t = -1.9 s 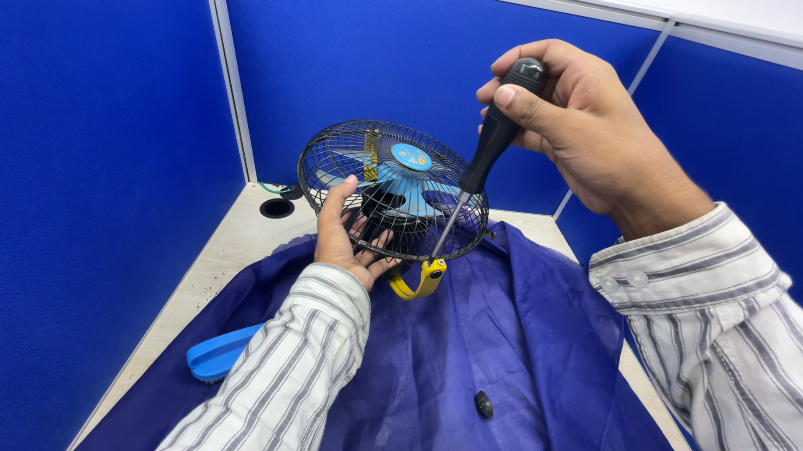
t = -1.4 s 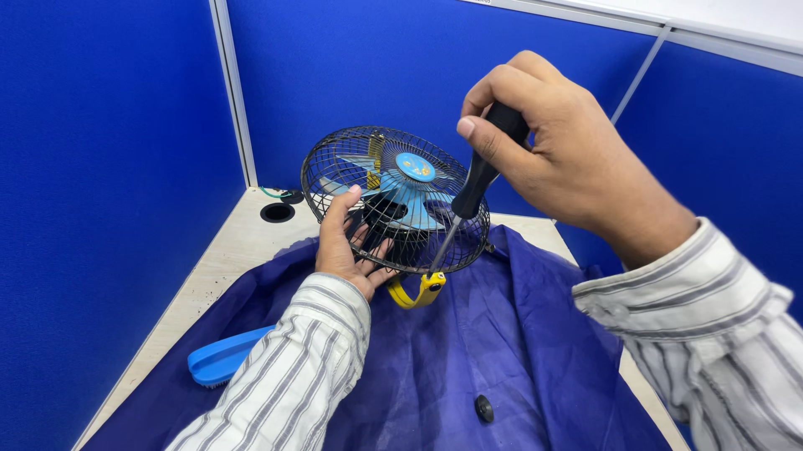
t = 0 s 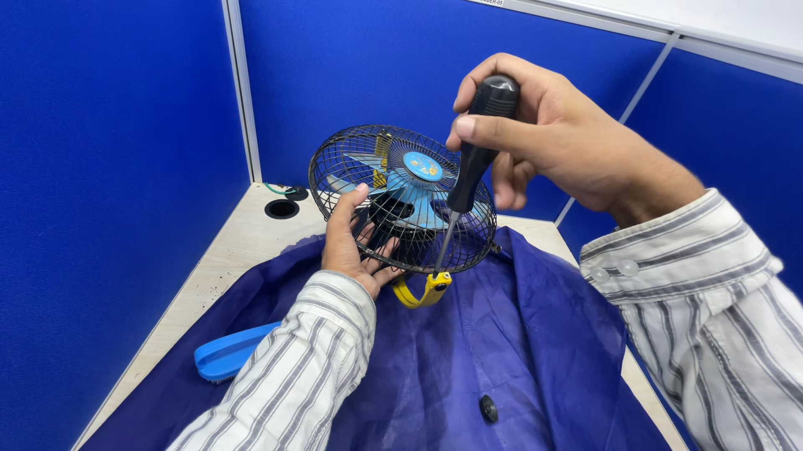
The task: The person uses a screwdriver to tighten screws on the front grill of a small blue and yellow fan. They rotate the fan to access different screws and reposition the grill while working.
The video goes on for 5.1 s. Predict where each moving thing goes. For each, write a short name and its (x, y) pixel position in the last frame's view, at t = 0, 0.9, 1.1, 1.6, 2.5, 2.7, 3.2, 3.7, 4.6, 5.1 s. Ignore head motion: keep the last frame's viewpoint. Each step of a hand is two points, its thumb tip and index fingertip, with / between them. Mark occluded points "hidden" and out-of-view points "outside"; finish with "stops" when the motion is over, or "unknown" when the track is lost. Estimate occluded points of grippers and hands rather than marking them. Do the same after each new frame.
black-handled screwdriver: (469, 177) (482, 178) (479, 182) (486, 178) (478, 185) (468, 194) (466, 180) (488, 193) (479, 185) (490, 195)
right hand: (468, 121)/(463, 108) (508, 125)/(471, 113) (507, 124)/(475, 115) (487, 124)/(489, 103) (464, 144)/(493, 119) (443, 157)/(453, 135) (491, 134)/(465, 130) (485, 143)/(507, 123) (514, 126)/(479, 108) (511, 163)/(517, 122)

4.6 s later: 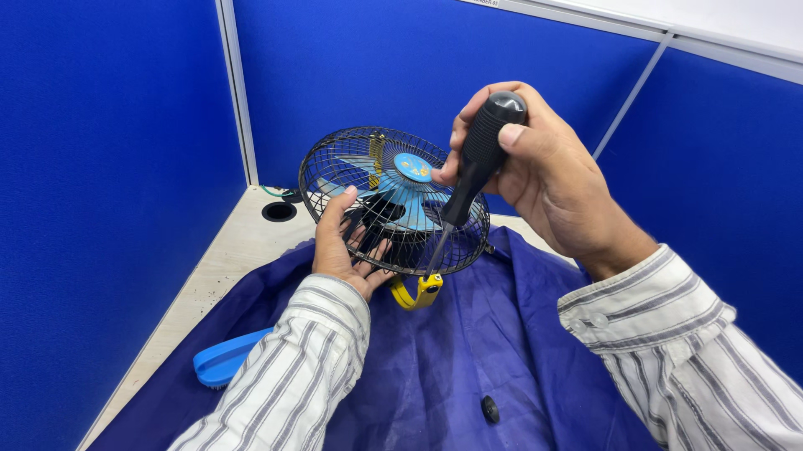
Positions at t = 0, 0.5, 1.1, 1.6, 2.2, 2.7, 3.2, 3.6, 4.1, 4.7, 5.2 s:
black-handled screwdriver: (468, 187) (479, 197) (492, 196) (473, 196) (489, 191) (469, 200) (493, 210) (590, 253) (480, 317) (533, 268) (501, 321)
left hand: (348, 191)/(362, 211) (350, 193)/(365, 210) (346, 191)/(355, 215) (347, 191)/(359, 210) (348, 191)/(362, 213) (354, 196)/(363, 221) (351, 198)/(361, 223) (350, 207)/(356, 223) stops
right hand: (502, 127)/(467, 108) (499, 164)/(506, 122) (477, 160)/(506, 119) (487, 176)/(483, 128) (467, 155)/(505, 86) (481, 164)/(474, 119) (486, 177)/(519, 144) (536, 221)/(555, 214) (441, 318)/(451, 314) (515, 274)/(523, 260) (483, 330)/(481, 300)

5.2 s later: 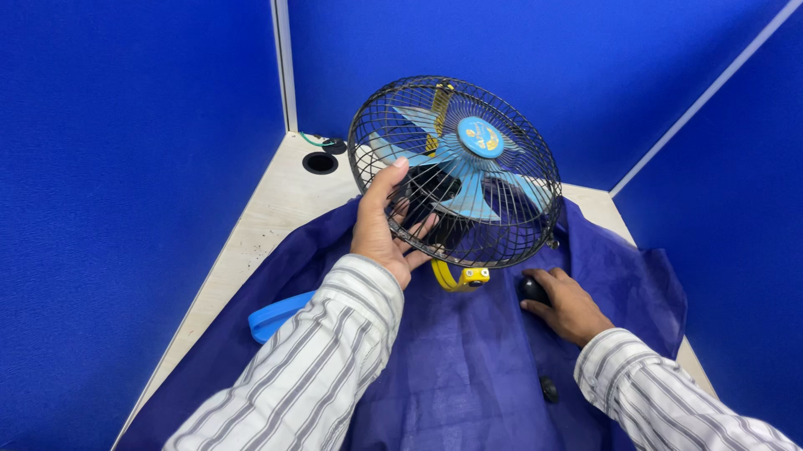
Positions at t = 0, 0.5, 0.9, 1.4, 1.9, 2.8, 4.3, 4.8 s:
black-handled screwdriver: (542, 296) (552, 311) (578, 322) stops
right hand: (525, 305)/(525, 273) (534, 319)/(537, 290) (612, 335)/(613, 319) (490, 333)/(486, 316) (466, 303)/(466, 291) (375, 336)/(366, 299) (448, 365)/(437, 322) (454, 349)/(444, 311)

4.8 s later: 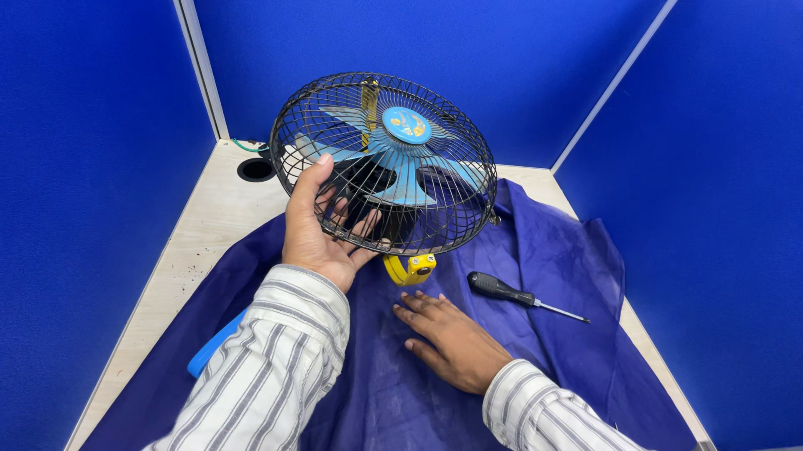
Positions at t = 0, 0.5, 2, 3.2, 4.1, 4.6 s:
small yellow clamp piece with screws: (633, 449) (633, 449) (633, 449) (633, 449) (627, 435) (622, 432)
left hand: (321, 162)/(345, 181) (327, 164)/(350, 181) (347, 169)/(356, 181) (343, 169)/(343, 174) stops
right hand: (408, 345)/(395, 307) (440, 331)/(433, 299) (568, 368)/(569, 337) (639, 444)/(654, 409) (588, 427)/(608, 389) (605, 436)/(616, 403)

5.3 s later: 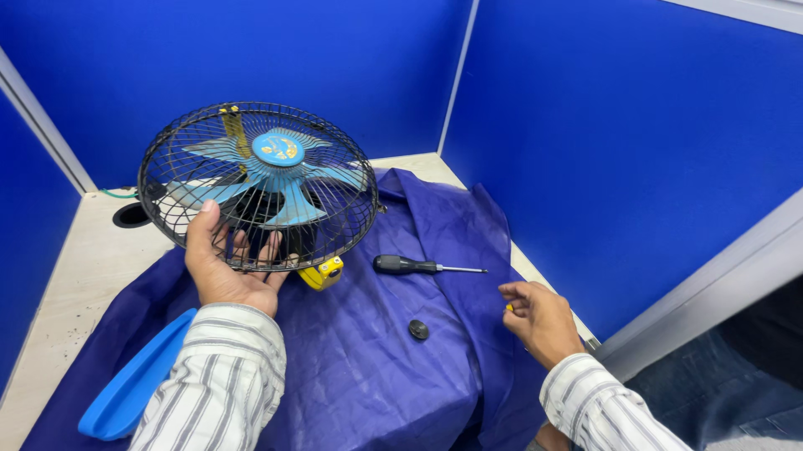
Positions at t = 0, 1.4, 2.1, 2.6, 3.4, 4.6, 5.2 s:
small yellow clamp piece with screws: (509, 308) (263, 69) (237, 82) (228, 92) (234, 97) (220, 85) (229, 92)
left hand: (207, 205)/(228, 209) (189, 201)/(231, 214) (189, 198)/(231, 210) (191, 197)/(230, 211) (192, 197)/(231, 213) (189, 196)/(228, 206) (189, 203)/(224, 213)
right hand: (505, 312)/(502, 289) (274, 57)/(266, 49) (245, 83)/(229, 75) (238, 90)/(232, 88) (249, 93)/(242, 93) (252, 86)/(247, 84) (304, 104)/(289, 96)

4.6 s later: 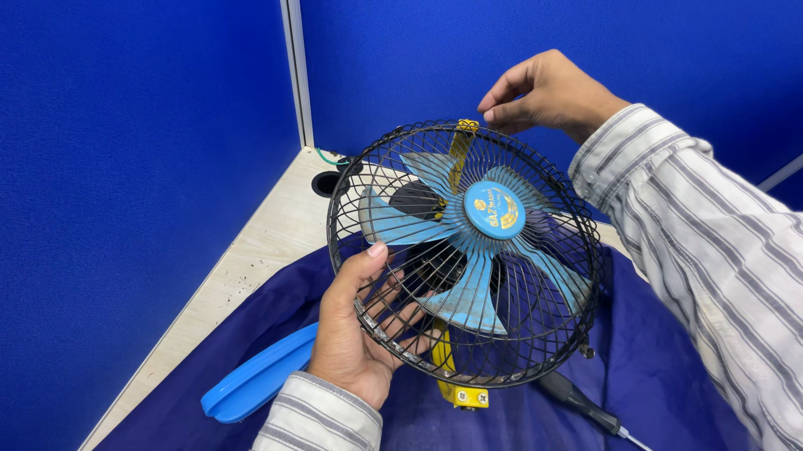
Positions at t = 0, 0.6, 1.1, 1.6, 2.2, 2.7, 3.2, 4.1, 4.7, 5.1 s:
small yellow clamp piece with screws: (468, 125) (473, 136) (475, 144) (476, 154) (478, 160) (481, 156) (477, 154) (480, 147) (475, 150) (477, 155)
left hand: (374, 241)/(404, 256) (369, 248)/(397, 261) (369, 250)/(394, 259) (376, 259)/(403, 261) (377, 260)/(401, 264) (382, 263)/(405, 267) (375, 269)/(397, 268) (369, 264)/(392, 264) (369, 264)/(388, 266) (370, 263)/(383, 263)
right hand: (491, 117)/(487, 113) (546, 164)/(529, 144) (564, 232)/(554, 186) (572, 264)/(568, 215) (597, 311)/(583, 252) (586, 340)/(591, 279) (560, 339)/(583, 281) (554, 357)/(582, 291) (554, 356)/(582, 289) (569, 376)/(590, 308)

